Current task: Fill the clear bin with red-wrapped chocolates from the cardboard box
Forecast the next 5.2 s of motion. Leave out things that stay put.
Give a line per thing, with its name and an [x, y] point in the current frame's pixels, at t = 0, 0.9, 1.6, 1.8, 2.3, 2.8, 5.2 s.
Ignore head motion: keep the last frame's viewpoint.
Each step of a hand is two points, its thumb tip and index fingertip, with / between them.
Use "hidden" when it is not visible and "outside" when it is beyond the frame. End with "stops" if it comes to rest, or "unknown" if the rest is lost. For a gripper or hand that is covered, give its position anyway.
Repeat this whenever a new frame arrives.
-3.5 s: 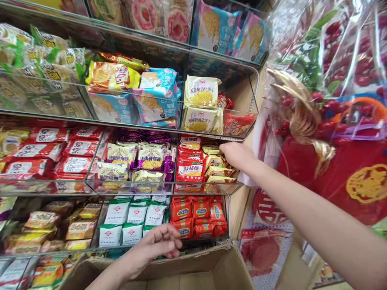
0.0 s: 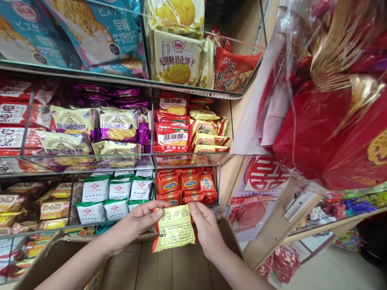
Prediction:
yellow snack packet with red edges: [175, 228] [174, 230] [161, 217] [163, 216] [185, 188] [198, 111] [206, 112]
left hand: [165, 211]/[172, 207] [164, 211]/[172, 204] [160, 213]/[168, 194] [159, 213]/[167, 194] [151, 203]/[163, 209] [155, 218]/[162, 215] [156, 222]/[161, 215]
right hand: [192, 205]/[187, 216] [191, 208]/[188, 220] [176, 235]/[170, 224] [173, 241]/[175, 211] [199, 203]/[184, 185] [208, 114]/[203, 109] unknown

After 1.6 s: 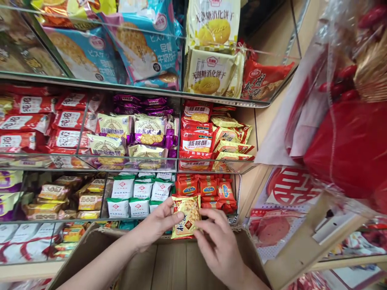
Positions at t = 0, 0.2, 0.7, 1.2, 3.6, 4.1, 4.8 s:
yellow snack packet with red edges: [186, 217] [187, 217] [215, 191] [223, 116] [230, 117] stops
left hand: [186, 213]/[191, 195] [185, 213]/[190, 195] [176, 202]/[187, 210] [181, 218]/[186, 216] [181, 221]/[185, 215] [168, 198]/[185, 205] [185, 211]/[193, 203]
right hand: [200, 237]/[194, 226] [196, 242]/[198, 213] [229, 208]/[217, 188] [235, 119]/[229, 115] unknown

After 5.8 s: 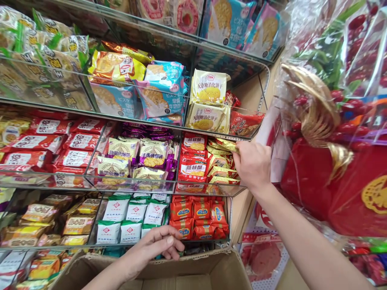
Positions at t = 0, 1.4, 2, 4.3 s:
yellow snack packet with red edges: [228, 146] [217, 147] [216, 145] [222, 142]
left hand: [174, 238]/[182, 239] [175, 241]/[182, 239] [175, 242]/[183, 238] [163, 219]/[179, 236]
right hand: [237, 152]/[236, 148] [212, 149]/[218, 144] [206, 149]/[215, 143] outside

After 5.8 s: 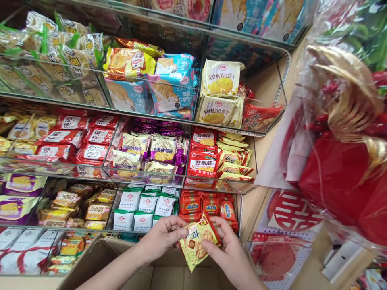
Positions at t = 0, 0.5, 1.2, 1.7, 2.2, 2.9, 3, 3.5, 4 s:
yellow snack packet with red edges: [199, 242] [195, 238] [238, 149] [234, 146] [232, 144] [229, 143] [230, 143] [232, 142] [235, 143]
right hand: [206, 241]/[209, 223] [211, 252]/[200, 228] [239, 162]/[245, 145] [234, 155]/[237, 144] [229, 149]/[234, 139] [220, 156]/[231, 136] [220, 159]/[232, 136] [212, 154]/[223, 137] [224, 157]/[227, 142]

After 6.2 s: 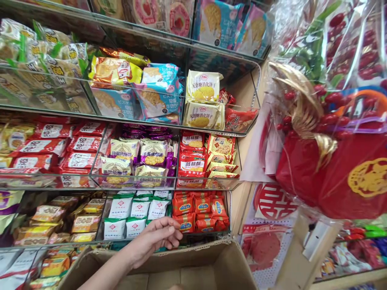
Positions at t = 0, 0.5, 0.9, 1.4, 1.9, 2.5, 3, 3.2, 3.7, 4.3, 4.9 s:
yellow snack packet with red edges: hidden [184, 233] [188, 230] [188, 232] [187, 222] [178, 229] [182, 230] [183, 232] [209, 162] [226, 143] [225, 144]
left hand: [174, 226]/[180, 227] [181, 231]/[185, 223] [183, 236]/[187, 225] [181, 229]/[180, 216] [165, 215]/[174, 222] [174, 225]/[181, 217] [175, 227]/[184, 217] [177, 231]/[185, 219] [207, 163]/[205, 155] [225, 145]/[215, 141] [223, 144]/[213, 141]

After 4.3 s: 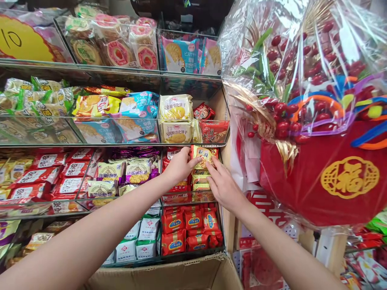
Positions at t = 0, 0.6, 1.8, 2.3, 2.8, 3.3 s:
left hand: [203, 159]/[196, 155] [203, 158]/[194, 156] [200, 159]/[191, 155] [199, 156]/[190, 156] [201, 171]/[204, 162] [210, 186]/[207, 166]
right hand: [211, 177]/[205, 162] [215, 167]/[209, 158] [211, 166]/[211, 154] [207, 165]/[210, 155] [211, 167]/[209, 162] [219, 180]/[212, 166]

